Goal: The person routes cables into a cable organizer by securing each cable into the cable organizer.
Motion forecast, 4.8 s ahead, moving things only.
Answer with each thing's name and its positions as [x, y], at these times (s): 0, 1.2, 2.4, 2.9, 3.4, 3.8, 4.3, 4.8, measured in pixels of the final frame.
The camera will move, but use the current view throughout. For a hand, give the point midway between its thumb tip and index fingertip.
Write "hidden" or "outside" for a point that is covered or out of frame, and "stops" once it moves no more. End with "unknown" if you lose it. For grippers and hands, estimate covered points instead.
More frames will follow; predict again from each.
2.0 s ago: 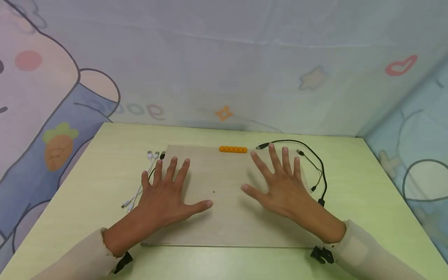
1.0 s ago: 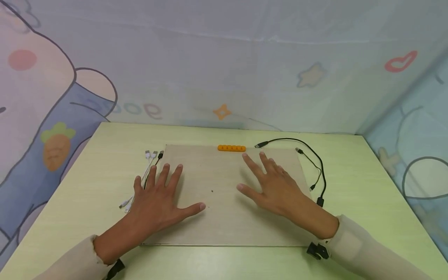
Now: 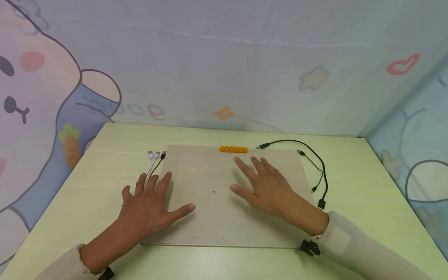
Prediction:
short black USB cable: [154, 170] [154, 170] [154, 170] [154, 170] [154, 170] [154, 170] [154, 170] [149, 180]
left hand: [183, 187] [175, 188] [159, 196] [152, 201] [146, 201] [144, 201] [143, 204] [143, 206]
right hand: [233, 170] [224, 169] [217, 171] [214, 171] [210, 171] [205, 171] [199, 172] unknown

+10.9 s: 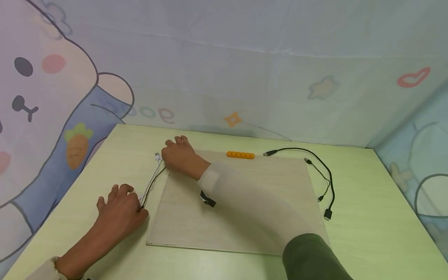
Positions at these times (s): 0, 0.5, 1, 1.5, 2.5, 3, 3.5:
short black USB cable: [151, 184] [149, 183] [147, 182] [155, 183] [164, 183] [170, 183] [174, 182]
left hand: [144, 209] [144, 208] [145, 208] [149, 207] [156, 207] [161, 207] [164, 204]
right hand: [170, 157] [167, 158] [166, 155] [168, 156] [179, 155] [184, 155] [191, 155]

